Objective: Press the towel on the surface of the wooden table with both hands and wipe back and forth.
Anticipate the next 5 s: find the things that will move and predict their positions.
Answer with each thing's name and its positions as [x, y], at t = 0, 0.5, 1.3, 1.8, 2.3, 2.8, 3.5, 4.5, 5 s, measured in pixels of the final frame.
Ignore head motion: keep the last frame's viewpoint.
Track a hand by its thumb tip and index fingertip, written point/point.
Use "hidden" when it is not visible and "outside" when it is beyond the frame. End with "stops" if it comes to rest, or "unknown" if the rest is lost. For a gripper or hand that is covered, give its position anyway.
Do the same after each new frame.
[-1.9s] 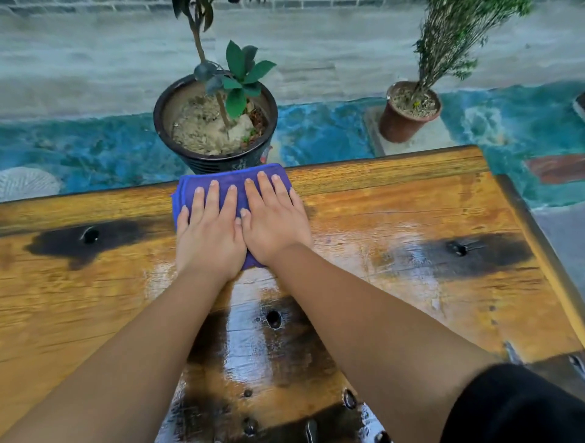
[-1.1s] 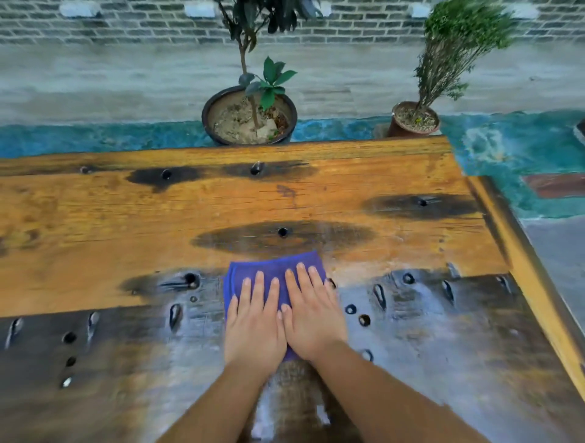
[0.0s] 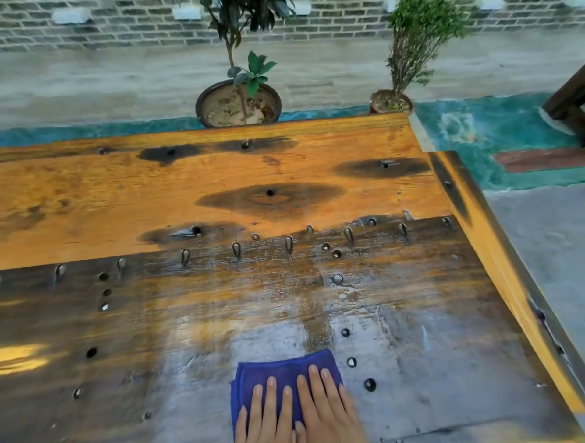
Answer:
purple towel: [325, 394] [364, 395] [343, 280] [307, 166] [298, 135] [312, 191] [376, 414] [455, 381] [406, 267]

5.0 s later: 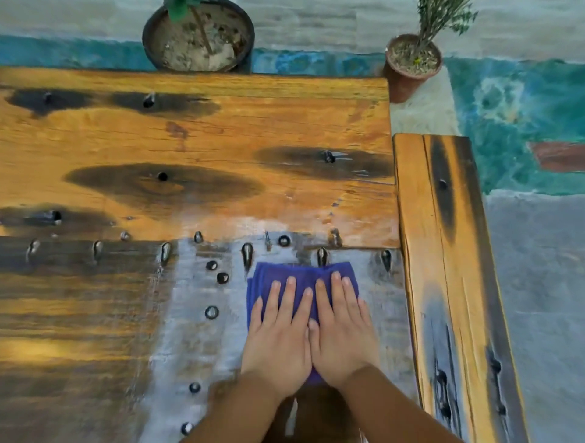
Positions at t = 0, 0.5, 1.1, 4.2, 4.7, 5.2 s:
purple towel: [304, 315] [299, 123] [298, 97] hidden hidden hidden
left hand: [309, 324]/[303, 289] [300, 125]/[297, 104] [300, 93]/[295, 71] unknown
right hand: [315, 315]/[326, 278] [307, 122]/[315, 98] [306, 89]/[310, 68] unknown

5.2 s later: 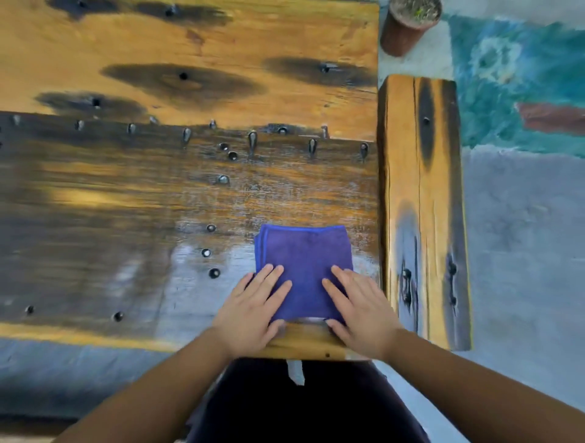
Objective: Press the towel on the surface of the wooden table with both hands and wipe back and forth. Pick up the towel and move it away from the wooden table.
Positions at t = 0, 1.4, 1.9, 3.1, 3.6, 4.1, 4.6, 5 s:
purple towel: hidden [305, 265] [306, 262] [303, 265] [295, 275] [79, 416] outside outside

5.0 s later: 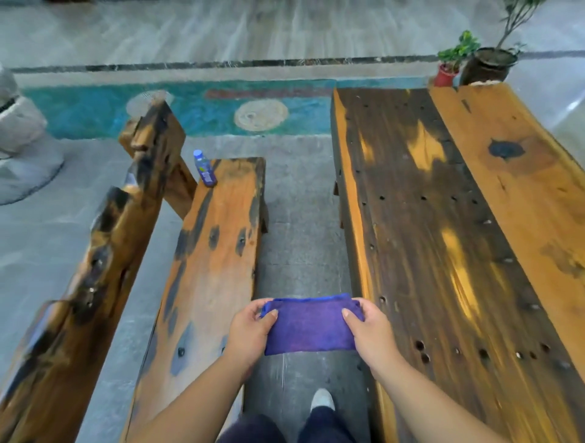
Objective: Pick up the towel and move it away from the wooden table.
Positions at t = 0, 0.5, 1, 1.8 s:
purple towel: [310, 324] [286, 184] [323, 112] [356, 94]
left hand: [275, 315]/[280, 309] [259, 174]/[263, 169] [304, 99]/[309, 98] [356, 82]/[363, 80]
right hand: [345, 312]/[342, 307] [312, 179]/[310, 176] [345, 115]/[345, 111] [361, 108]/[363, 106]

